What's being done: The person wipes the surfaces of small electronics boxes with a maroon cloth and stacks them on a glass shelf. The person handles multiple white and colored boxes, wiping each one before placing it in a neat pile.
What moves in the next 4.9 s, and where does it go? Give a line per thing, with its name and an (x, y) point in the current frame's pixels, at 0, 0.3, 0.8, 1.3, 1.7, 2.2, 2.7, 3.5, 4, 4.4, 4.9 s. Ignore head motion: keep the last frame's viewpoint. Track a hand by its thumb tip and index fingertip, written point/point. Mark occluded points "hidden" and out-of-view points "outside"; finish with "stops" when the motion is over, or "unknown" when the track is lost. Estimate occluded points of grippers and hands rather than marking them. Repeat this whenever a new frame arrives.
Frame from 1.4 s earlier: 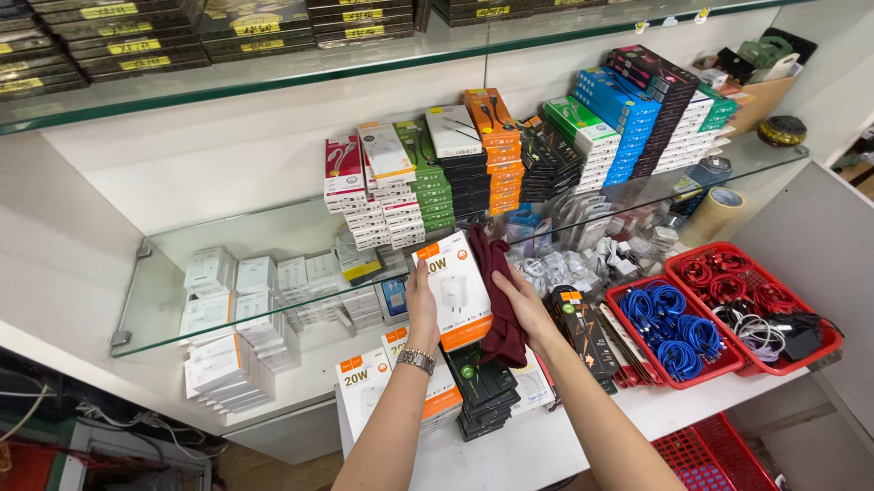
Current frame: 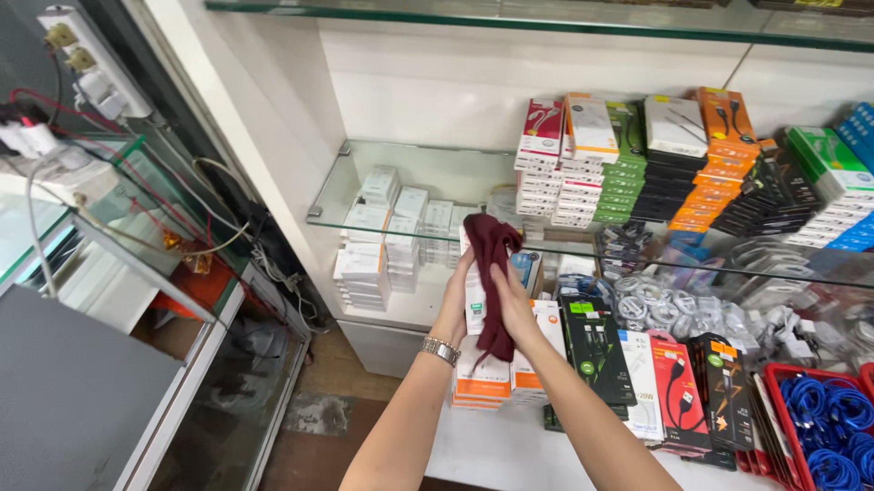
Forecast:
maroon cloth: (492, 280) (477, 290) (405, 322) (367, 315) (389, 302) (395, 331) (355, 358) (422, 363) (397, 377) (433, 353) (410, 355)
white and orange 20W charger box: (475, 284) (439, 291) (377, 292) (362, 351) (381, 351) (349, 364) (358, 379) (388, 373) (420, 372) (396, 367) (370, 348)
left hand: (470, 249)/(495, 248) (419, 266)/(420, 261) (390, 294)/(363, 281) (342, 324)/(390, 317) (368, 324)/(399, 313) (309, 355)/(339, 323) (319, 358)/(352, 322) (384, 342)/(328, 349) (394, 344)/(374, 324) (370, 344)/(340, 331) (373, 341)/(370, 322)
right hand: (496, 263)/(500, 248) (464, 266)/(469, 256) (399, 301)/(397, 292) (375, 335)/(379, 301) (391, 316)/(397, 282) (403, 348)/(403, 320) (374, 383)/(358, 346) (402, 315)/(380, 329) (415, 317)/(395, 329) (409, 348)/(413, 312) (401, 353)/(391, 332)

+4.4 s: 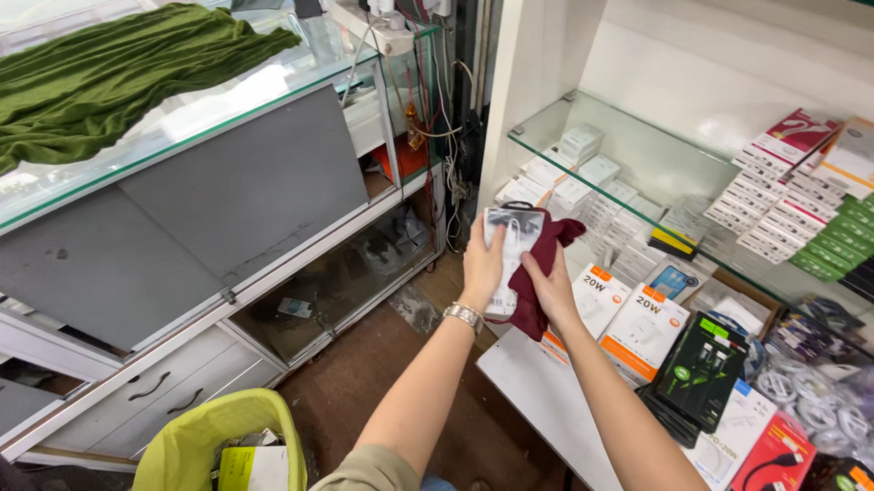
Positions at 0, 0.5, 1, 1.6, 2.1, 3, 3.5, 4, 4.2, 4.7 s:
maroon cloth: (542, 270) (526, 257) (521, 327) (559, 390) (559, 390) (559, 390) (559, 390) (559, 390) (559, 390) (552, 385)
white and orange 20W charger box: (509, 259) (501, 231) (481, 249) (526, 257) (558, 181) (574, 93) (568, 97) stops
left hand: (503, 229)/(484, 212) (509, 223)/(507, 222) (464, 237)/(483, 240) (518, 268)/(519, 258) (529, 197)/(521, 190) (553, 133)/(547, 114) (570, 143)/(582, 145) (569, 264)/(568, 260) (562, 298)/(544, 288) (565, 304)/(555, 307)
right hand: (528, 251)/(545, 233) (522, 246)/(520, 234) (537, 366)/(532, 331) (567, 304)/(553, 312) (565, 202)/(574, 207) (570, 115)/(594, 112) (597, 145)/(600, 141) (613, 281)/(615, 270) (576, 345)/(573, 340) (556, 408)/(568, 395)

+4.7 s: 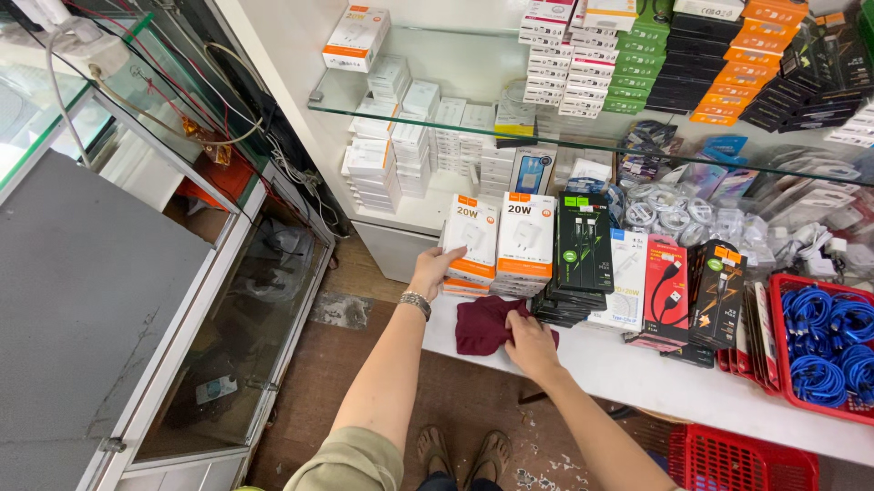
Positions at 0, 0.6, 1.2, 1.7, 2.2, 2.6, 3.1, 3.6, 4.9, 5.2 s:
maroon cloth: (492, 326) (442, 236) (428, 256) (449, 275) (453, 245) (461, 243) (442, 279) (472, 296) hidden hidden
white and orange 20W charger box: (471, 239) (419, 262) (399, 272) (391, 253) (422, 256) (413, 247) (394, 265) (381, 270) (359, 19) (353, 20)
left hand: (464, 248)/(459, 252) (436, 284)/(428, 259) (419, 287)/(400, 256) (384, 230)/(375, 218) (439, 241)/(420, 227) (406, 242)/(393, 228) (384, 225)/(411, 219) (324, 262)/(362, 239) (355, 69)/(335, 43) (355, 68)/(340, 35)
right hand: (505, 343)/(509, 326) (435, 248)/(449, 211) (427, 232)/(433, 213) (442, 248)/(435, 237) (447, 231)/(443, 217) (444, 221)/(449, 205) (423, 254)/(423, 235) (485, 332)/(469, 298) (376, 42)/(400, 37) (372, 51)/(394, 38)

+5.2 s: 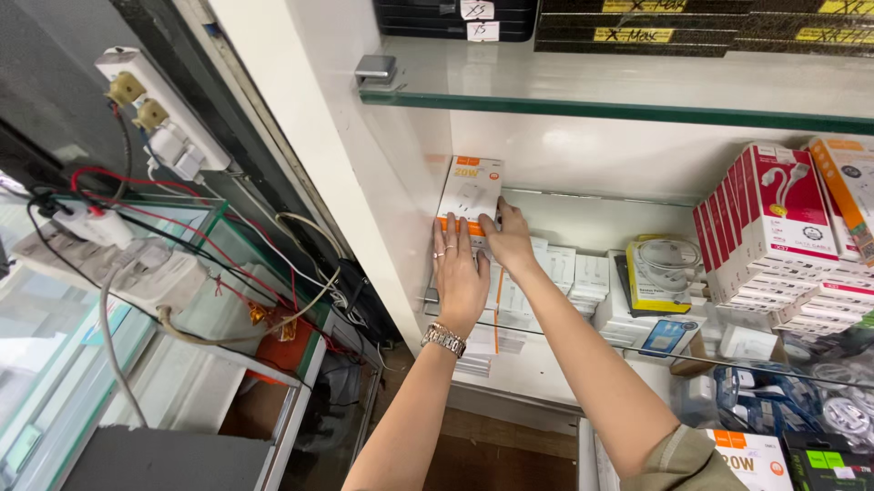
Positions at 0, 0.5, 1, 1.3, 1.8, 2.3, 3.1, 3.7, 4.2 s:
maroon cloth: hidden hidden outside outside outside outside outside (664, 447) outside
white and orange 20W charger box: (470, 195) (479, 213) stops
white and orange 20W charger box: (751, 461) (751, 461) (751, 461) (751, 461) (717, 468) outside outside outside outside
left hand: (479, 255)/(462, 219) (503, 275)/(502, 262) (628, 413)/(630, 402) (680, 461)/(653, 445) (681, 476)/(654, 465) outside/(640, 479) outside outside outside/(593, 486)
right hand: (481, 216)/(501, 196) (512, 254)/(523, 234) (641, 400)/(629, 380) outside/(707, 473) outside outside outside (716, 489)/(675, 470) outside

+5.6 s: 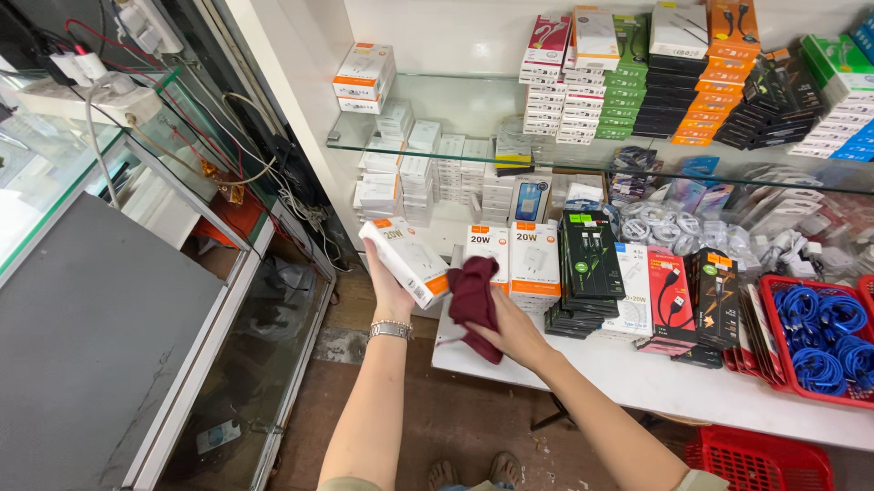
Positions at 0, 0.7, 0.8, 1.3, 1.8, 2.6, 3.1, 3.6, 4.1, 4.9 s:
maroon cloth: (474, 303) (510, 348) (510, 348) (510, 348) (510, 348) (510, 348) (510, 348) (509, 354) (522, 356) (502, 251)
white and orange 20W charger box: (406, 262) (424, 242) (419, 225) (384, 77) (363, 46) (367, 62) stops
white and orange 20W charger box: (534, 258) (534, 258) (534, 258) (534, 258) (534, 258) (534, 258) (534, 258) (534, 258) (528, 268) (473, 279)
left hand: (365, 240)/(394, 223) (387, 213)/(412, 214) (384, 195)/(407, 200) (362, 106)/(353, 98) (364, 100)/(350, 68) (408, 136)/(417, 132) (480, 241)/(484, 236) (517, 276)/(505, 278) (515, 271)/(512, 275) (477, 276)/(468, 256)
right hand: (469, 328)/(483, 284) (456, 242)/(447, 243) (444, 232)/(439, 226) (397, 99)/(411, 90) (385, 78)/(394, 67) (417, 127)/(421, 113) (502, 237)/(501, 223) (518, 360)/(515, 333) (543, 358)/(542, 339) (510, 253)/(527, 233)

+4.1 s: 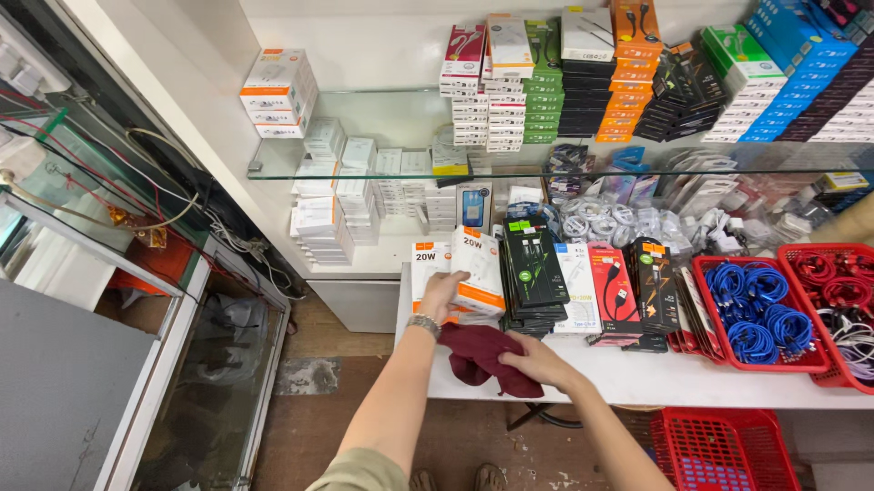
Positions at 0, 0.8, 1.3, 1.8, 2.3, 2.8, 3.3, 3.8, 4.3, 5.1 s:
maroon cloth: (486, 357) (450, 257) (471, 230) (471, 237) (444, 233) (440, 235) (470, 241) (431, 246) (445, 251) (477, 336)
white and orange 20W charger box: (478, 270) (415, 295) (418, 276) (410, 287) (398, 268) (383, 271) (405, 269) (397, 284) (416, 277) (388, 279)
left hand: (468, 274)/(466, 278) (424, 288)/(414, 268) (419, 296)/(406, 277) (413, 297)/(406, 276) (406, 277)/(389, 250) (373, 267)/(380, 262) (398, 266)/(393, 254) (387, 254)/(415, 253) (409, 255)/(400, 251) (349, 265)/(374, 256)
right hand: (503, 359)/(501, 340) (454, 261)/(470, 238) (463, 226)/(468, 219) (472, 222)/(461, 219) (448, 236)/(447, 233) (433, 231)/(459, 218) (445, 236)/(449, 227) (427, 254)/(438, 231) (436, 250)/(443, 226) (494, 364)/(481, 336)

